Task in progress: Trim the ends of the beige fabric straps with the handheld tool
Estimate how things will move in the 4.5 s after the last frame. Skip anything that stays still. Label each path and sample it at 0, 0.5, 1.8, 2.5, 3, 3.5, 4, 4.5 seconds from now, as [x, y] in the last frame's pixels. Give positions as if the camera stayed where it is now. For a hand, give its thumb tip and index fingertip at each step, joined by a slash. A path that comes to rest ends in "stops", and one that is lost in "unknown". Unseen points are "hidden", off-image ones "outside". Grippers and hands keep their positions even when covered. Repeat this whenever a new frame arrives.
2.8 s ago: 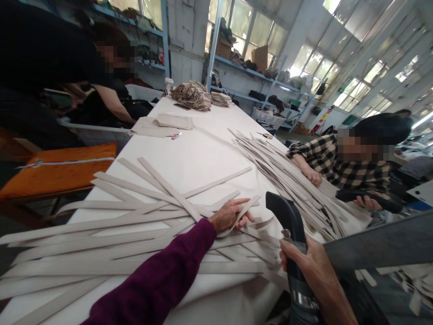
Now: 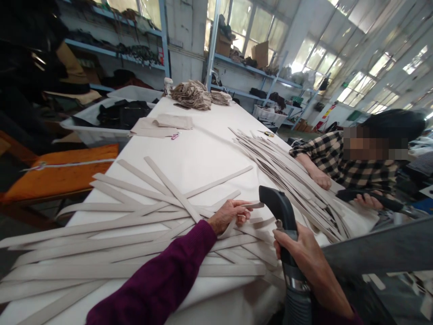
black handheld trimming tool with hose: [286, 218] [289, 235] [274, 229] [280, 228] [285, 227] [279, 222] [268, 227] [273, 218]
beige fabric strap: hidden [230, 217] [229, 227] stops
left hand: [250, 210]/[255, 207] [245, 204]/[244, 210] [246, 204]/[251, 201] unknown
right hand: [274, 229]/[276, 233] [281, 255]/[290, 269] [263, 240]/[268, 246] unknown

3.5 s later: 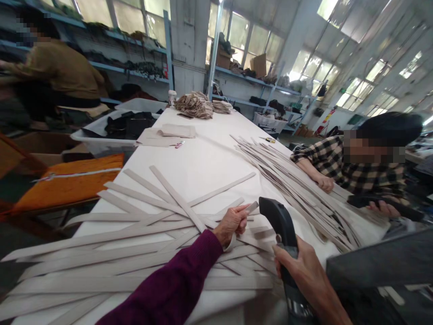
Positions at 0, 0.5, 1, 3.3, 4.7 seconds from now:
black handheld trimming tool with hose: [286, 231] [275, 236] [280, 227] hidden [303, 229]
beige fabric strap: hidden hidden hidden [236, 228] [223, 234]
left hand: [251, 211]/[253, 204] [251, 209]/[252, 203] [252, 212]/[254, 205] [265, 201]/[266, 204] [261, 205]/[266, 212]

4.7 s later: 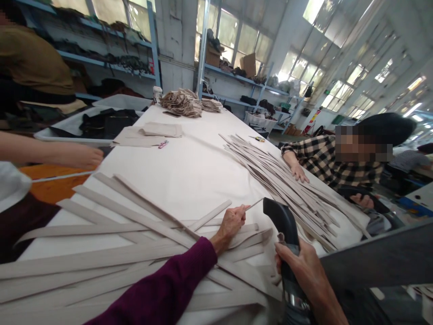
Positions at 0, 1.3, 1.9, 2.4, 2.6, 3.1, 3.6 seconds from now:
black handheld trimming tool with hose: [288, 233] [279, 232] [281, 233] [275, 226] [287, 235] [286, 245] [290, 235]
beige fabric strap: [206, 242] [202, 240] [201, 239] [199, 237] stops
left hand: [247, 208]/[252, 215] [248, 216]/[247, 214] [247, 220]/[247, 217] [254, 223]/[254, 230] [251, 220]/[252, 227] [249, 224]/[255, 230] [249, 226]/[250, 230]
right hand: [275, 239]/[280, 248] [267, 243]/[271, 251] [269, 242]/[272, 251] [265, 238]/[270, 243] [275, 245]/[278, 249] [276, 258]/[278, 264] [278, 244]/[283, 251]

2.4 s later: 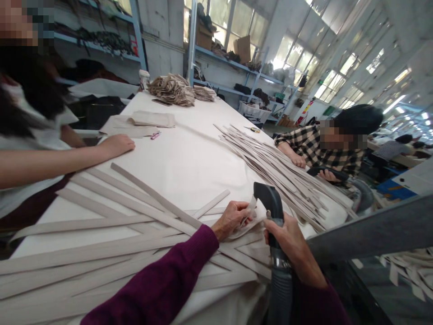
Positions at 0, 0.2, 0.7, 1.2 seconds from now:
black handheld trimming tool with hose: [275, 213] [286, 221] [285, 230] [289, 221]
right hand: [266, 225]/[270, 229] [275, 231]/[277, 234] [275, 242]/[278, 247] [277, 229]/[281, 236]

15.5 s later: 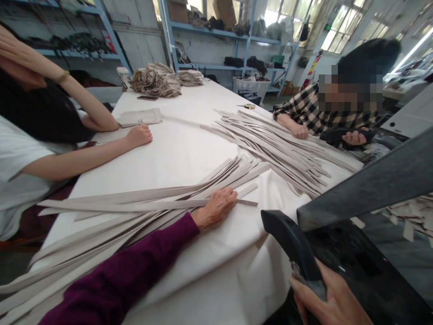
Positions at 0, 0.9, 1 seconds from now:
black handheld trimming tool with hose: [299, 253] [275, 225] [275, 233]
beige fabric strap: [156, 206] [146, 222] [147, 222]
left hand: [235, 204]/[234, 202] [251, 208]/[256, 197] [251, 208]/[257, 197]
right hand: [291, 278]/[300, 293] [264, 240]/[270, 251] [264, 242]/[269, 254]

